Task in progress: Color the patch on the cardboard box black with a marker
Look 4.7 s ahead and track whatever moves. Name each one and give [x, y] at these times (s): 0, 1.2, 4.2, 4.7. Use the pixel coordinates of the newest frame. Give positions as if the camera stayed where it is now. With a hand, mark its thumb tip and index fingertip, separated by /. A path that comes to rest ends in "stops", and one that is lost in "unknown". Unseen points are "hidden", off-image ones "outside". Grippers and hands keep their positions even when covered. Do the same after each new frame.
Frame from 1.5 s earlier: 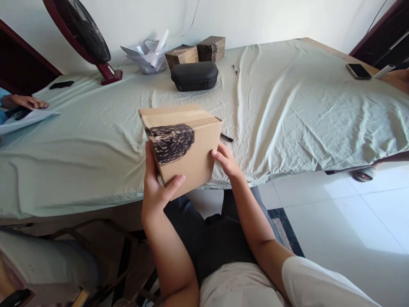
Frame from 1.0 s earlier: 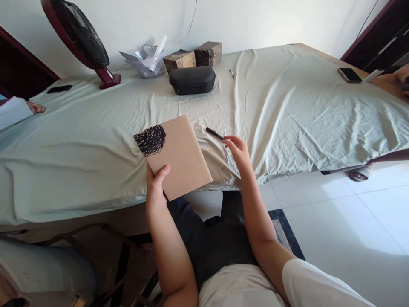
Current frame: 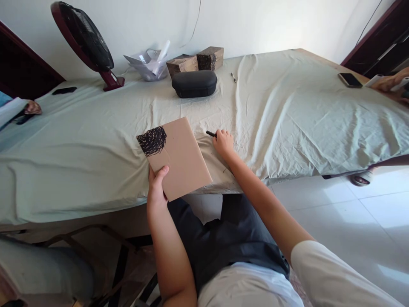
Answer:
black marker: [215, 136] [210, 137] [177, 171] [176, 173]
right hand: [216, 137]/[215, 136] [211, 138]/[212, 138] [167, 167]/[161, 163] [167, 169]/[162, 164]

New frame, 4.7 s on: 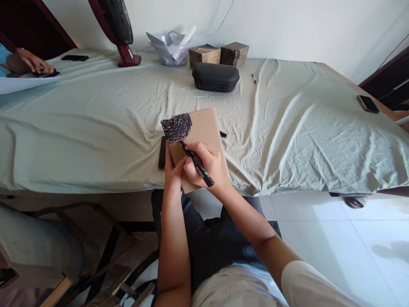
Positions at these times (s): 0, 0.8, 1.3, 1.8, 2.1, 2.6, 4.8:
cardboard box with black scribbled patch: hidden [195, 149] [194, 149] [194, 149] [193, 148] [192, 148] [203, 121]
black marker: [199, 165] [250, 137] [233, 140] [225, 136] [223, 133] [223, 133] [240, 140]
black smartphone in clear case: [162, 153] [162, 153] [162, 153] [162, 153] [162, 153] [162, 153] [181, 122]
right hand: [187, 160]/[183, 153] [249, 138]/[247, 127] [237, 144]/[233, 141] [221, 136]/[221, 132] [221, 134]/[220, 133] [220, 131]/[218, 128] [213, 142]/[216, 117]

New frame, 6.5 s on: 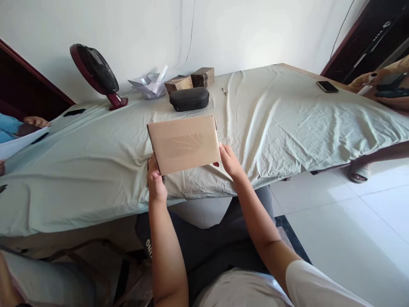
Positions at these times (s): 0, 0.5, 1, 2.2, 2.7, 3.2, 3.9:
cardboard box with black scribbled patch: [184, 144] [186, 113] [178, 130] [183, 148] [191, 142] [188, 147] [193, 150]
left hand: [153, 173]/[167, 148] [140, 140]/[165, 125] unknown
right hand: [218, 139]/[216, 162] [220, 116]/[215, 144] [204, 136]/[199, 148] [203, 142]/[201, 145] [207, 168]/[208, 135] [212, 176]/[207, 134] [213, 161]/[206, 138]

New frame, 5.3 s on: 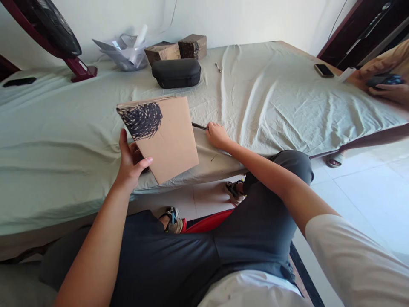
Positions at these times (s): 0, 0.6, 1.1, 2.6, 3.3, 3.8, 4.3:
cardboard box with black scribbled patch: [161, 138] [158, 138] [160, 138] [186, 132] [185, 133] [144, 128] [145, 131]
black marker: [203, 128] [210, 126] [208, 127] [206, 144] [198, 149] [215, 125] [214, 133]
black marker cap: [195, 125] [204, 117] [202, 123] hidden hidden [203, 130] [203, 130]
left hand: [152, 159]/[126, 129] [149, 159]/[127, 132] [151, 160]/[133, 133] [179, 152]/[163, 134] [180, 153]/[164, 134] [146, 150]/[117, 131] [146, 154]/[116, 133]
right hand: [207, 130]/[205, 131] [205, 121]/[209, 129] [207, 126]/[209, 134] [186, 139]/[184, 137] [183, 144]/[177, 142] [217, 117]/[213, 113] [219, 136]/[214, 133]

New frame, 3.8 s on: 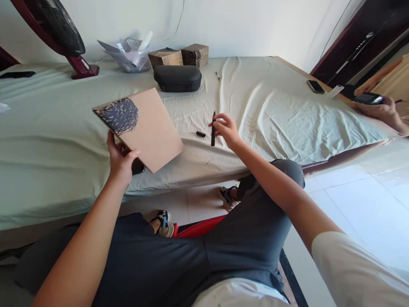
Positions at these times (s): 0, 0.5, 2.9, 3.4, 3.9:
cardboard box with black scribbled patch: [142, 129] [143, 131] hidden hidden [177, 121]
black marker: [213, 130] [212, 137] [216, 138] [216, 138] hidden
black smartphone in clear case: [137, 165] [137, 165] [140, 142] [131, 153] [125, 157]
left hand: [142, 151]/[114, 130] [142, 155]/[113, 132] [156, 138]/[128, 126] [150, 147]/[144, 141] [140, 156]/[160, 145]
right hand: [215, 123]/[211, 118] [216, 140]/[212, 138] unknown

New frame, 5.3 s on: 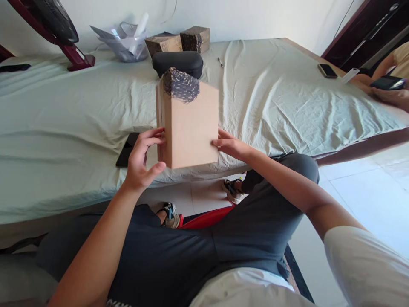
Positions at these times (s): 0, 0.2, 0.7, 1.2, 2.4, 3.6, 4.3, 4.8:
cardboard box with black scribbled patch: [189, 121] [188, 126] [182, 142] [181, 132] [171, 134] [189, 134] [142, 120] [146, 120]
black marker: hidden hidden hidden hidden [215, 118] [204, 152] [220, 127] [206, 132]
right hand: [211, 140]/[201, 128] [209, 150]/[205, 112] [205, 166]/[209, 112] [210, 149]/[198, 117] [211, 122]/[209, 119] [189, 147]/[185, 148] [214, 123]/[213, 115] [207, 135]/[206, 134]

